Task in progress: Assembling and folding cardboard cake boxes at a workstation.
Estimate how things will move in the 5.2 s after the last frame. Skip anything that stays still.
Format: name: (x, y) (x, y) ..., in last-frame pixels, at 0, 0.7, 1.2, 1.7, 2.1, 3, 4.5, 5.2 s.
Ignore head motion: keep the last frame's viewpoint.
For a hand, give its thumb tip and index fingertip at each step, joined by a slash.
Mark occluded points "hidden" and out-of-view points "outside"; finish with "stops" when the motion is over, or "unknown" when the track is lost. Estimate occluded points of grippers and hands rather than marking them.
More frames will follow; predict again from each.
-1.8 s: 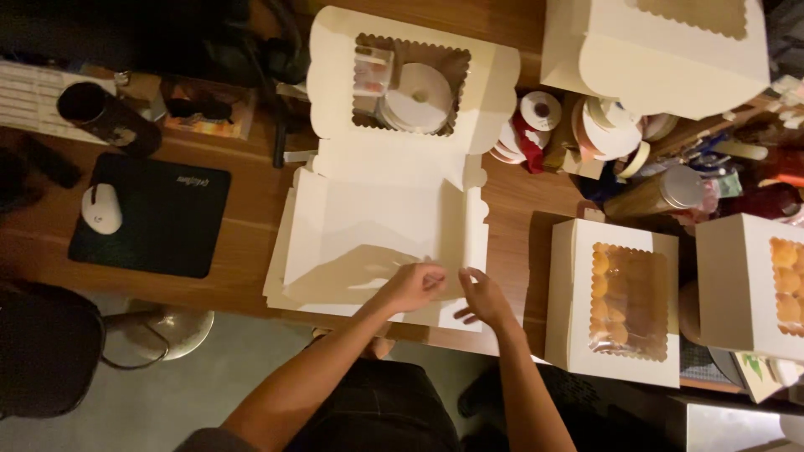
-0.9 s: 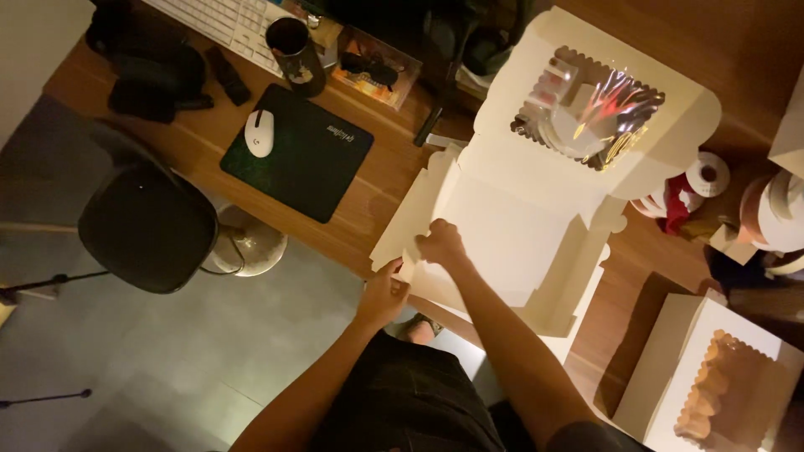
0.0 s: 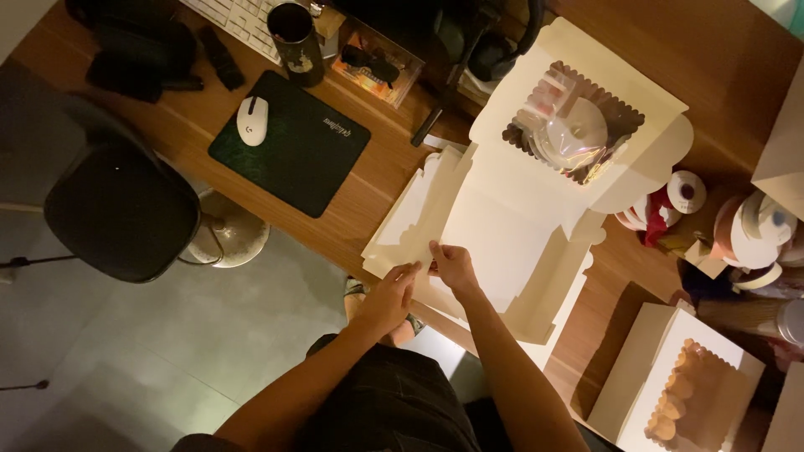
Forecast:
white cardboard cake box with scalloped window: (528, 207) (528, 206) (533, 203) (526, 207) (528, 209) (513, 228) (524, 244) (517, 253)
left hand: (409, 290)/(418, 264) (414, 286)/(422, 261) (420, 268)/(419, 250) (414, 281)/(412, 260) (419, 267)/(415, 259) (483, 364)/(482, 329) (562, 306)/(555, 310) (561, 312)/(558, 317)
right hand: (434, 241)/(424, 257) (427, 243)/(428, 258) (424, 245)/(426, 254) (423, 260)/(425, 265) (432, 270)/(428, 267) (569, 326)/(558, 323) (592, 285)/(591, 295) (574, 301)/(568, 312)

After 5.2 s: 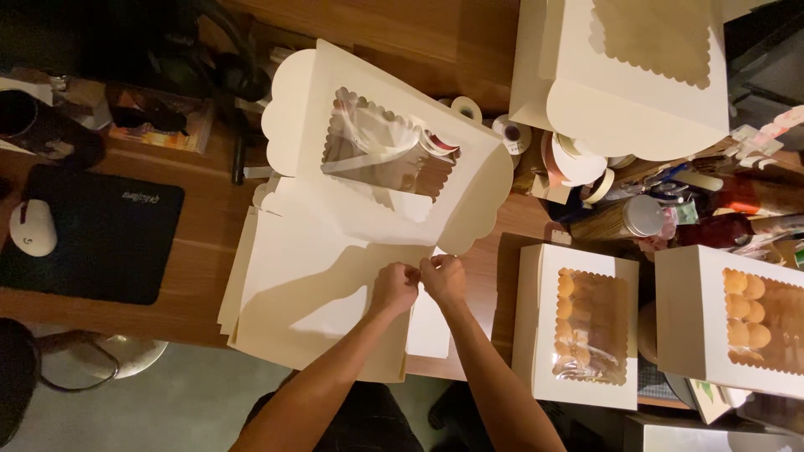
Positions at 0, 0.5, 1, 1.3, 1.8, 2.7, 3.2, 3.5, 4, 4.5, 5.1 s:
white cardboard cake box with scalloped window: (358, 239) (359, 240) (357, 239) (355, 234) (354, 240) (363, 224) (368, 227) (363, 240) (362, 246) (363, 249) (364, 256)
left hand: (417, 277)/(419, 282) (416, 281)/(417, 283) (413, 278)/(414, 280) (413, 278)/(411, 280) (412, 277)/(411, 281) (282, 186)/(281, 184) (272, 189)/(274, 189) (289, 207)/(287, 207) (296, 206)/(288, 212) (297, 212)/(284, 227) (294, 213)/(283, 225)
right hand: (425, 261)/(427, 272) (428, 265)/(428, 277) (427, 267)/(429, 276) (424, 266)/(428, 274) (417, 275)/(421, 286) (230, 241)/(280, 225) (279, 249)/(279, 237) (281, 239)/(280, 234) (273, 235)/(279, 231) stops

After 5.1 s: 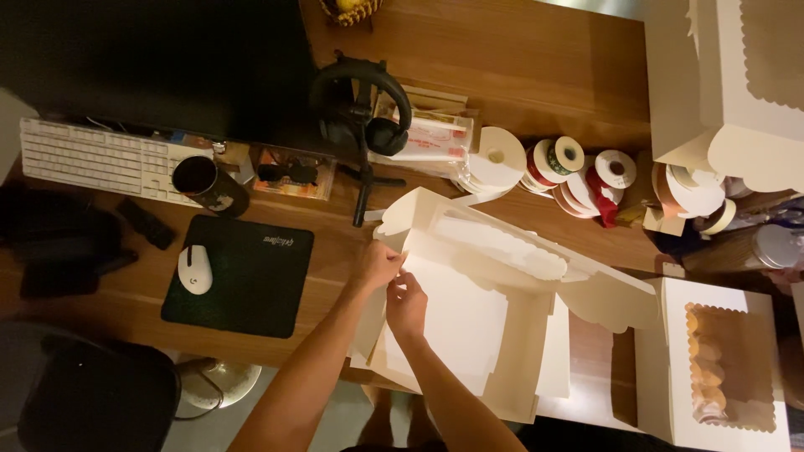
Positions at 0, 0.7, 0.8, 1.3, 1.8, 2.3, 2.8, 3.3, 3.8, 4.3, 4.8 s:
white cardboard cake box with scalloped window: (477, 295) (472, 311) (472, 312) (473, 308) (471, 301) (469, 294) (488, 265) (486, 288) (502, 298) (506, 356) (517, 360)
left hand: (407, 254)/(395, 265) (402, 260)/(404, 254) (404, 260)/(410, 236) (387, 260)/(394, 245) (390, 260)/(401, 249) (395, 250)/(398, 240) (404, 238)/(396, 231) (407, 244)/(392, 269) (417, 256)/(410, 256) (397, 314)/(396, 285) (364, 256)/(374, 260)
right hand: (391, 281)/(395, 276) (392, 284)/(396, 279) (391, 284)/(395, 283) (389, 283)/(392, 286) (389, 282)/(395, 290) (534, 285)/(554, 298) (538, 253)/(533, 256) (538, 264)/(535, 267) (555, 279)/(552, 280) (584, 352)/(582, 335) (657, 344)/(607, 331)

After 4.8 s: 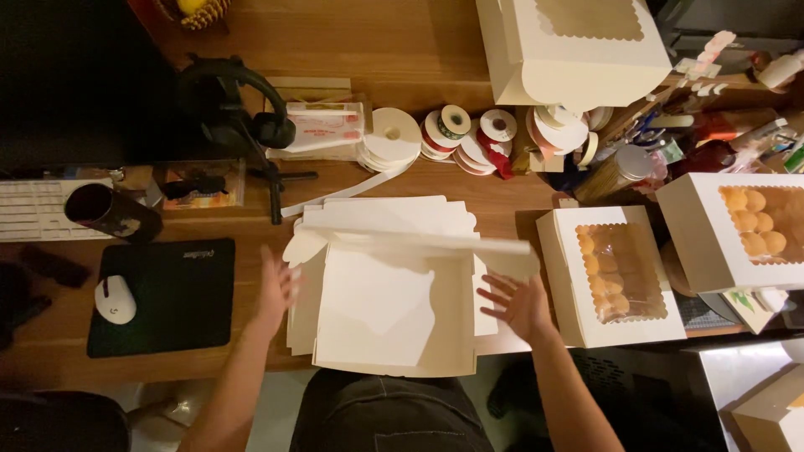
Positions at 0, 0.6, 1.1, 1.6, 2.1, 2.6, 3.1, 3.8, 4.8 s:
white cardboard cake box with scalloped window: (397, 295) (397, 295) (400, 307) (443, 213) outside (595, 35) stops
white cardboard cake box blank with scalloped window: (389, 218) (389, 218) (389, 218) (389, 218) (389, 218) (399, 273) (392, 280) (396, 276) (395, 325)
left hand: (262, 254)/(281, 259) (321, 303)/(297, 289) (336, 326)/(326, 315) (310, 244)/(311, 237) (404, 183)/(392, 144) (330, 322)/(310, 309) (327, 320)/(299, 313) (322, 316)/(307, 311) (292, 392)/(299, 354)
right hand: (533, 268)/(501, 270) (509, 298)/(493, 291) (463, 327)/(464, 309) (542, 309)/(571, 242) outside/(642, 63) (510, 165)/(509, 181) (464, 294)/(488, 290) (486, 280)/(494, 290) (503, 347)/(492, 332)

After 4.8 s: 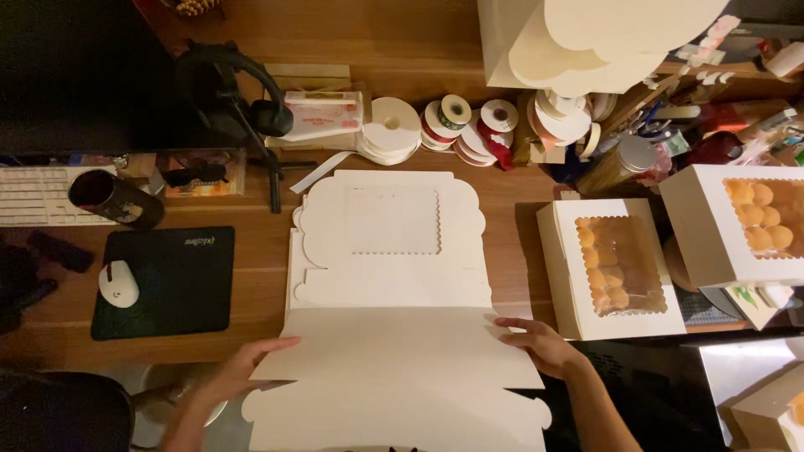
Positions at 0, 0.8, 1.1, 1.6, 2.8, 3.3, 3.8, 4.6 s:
white cardboard cake box blank with scalloped window: (394, 314) (396, 335) (401, 335) (397, 327) (387, 327) (391, 326) (402, 331) (396, 334)
left hand: (287, 379)/(296, 341) (324, 278)/(325, 259) (372, 233)/(361, 194) (370, 232)/(359, 202) (336, 236)/(347, 223) (360, 249)/(376, 216) (340, 218)/(342, 218) (322, 264)/(304, 268)
right hand: (505, 340)/(494, 324) (504, 360)/(499, 344) (428, 251)/(428, 222) (406, 233)/(410, 194) (400, 219)/(397, 215) (403, 238)/(389, 218) (442, 234)/(465, 209) (454, 239)/(458, 236)

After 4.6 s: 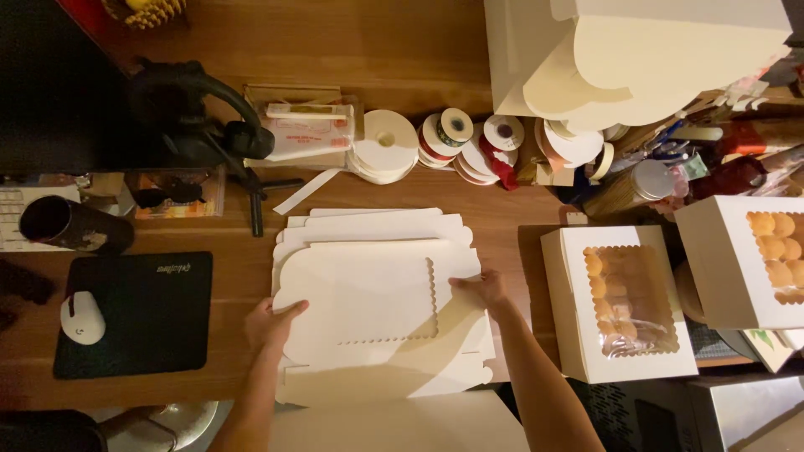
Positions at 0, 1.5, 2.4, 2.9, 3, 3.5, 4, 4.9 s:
white cardboard cake box blank with scalloped window: (387, 383) (390, 375) (387, 342) (390, 335) (392, 336) (396, 337) (398, 338) (415, 311)
left hand: (307, 305)/(288, 308) (313, 337)/(300, 330) (311, 329)/(295, 319) (335, 328)/(312, 306) (318, 330)/(295, 310) (317, 389)/(315, 383) (331, 396)/(326, 354) (315, 422)/(324, 397)
right hand: (453, 280)/(457, 274) (462, 321)/(471, 323) (466, 319)/(476, 317) (451, 313)/(463, 294) (472, 315)/(485, 307) (506, 393)/(511, 375) (504, 393)/(501, 356) unknown

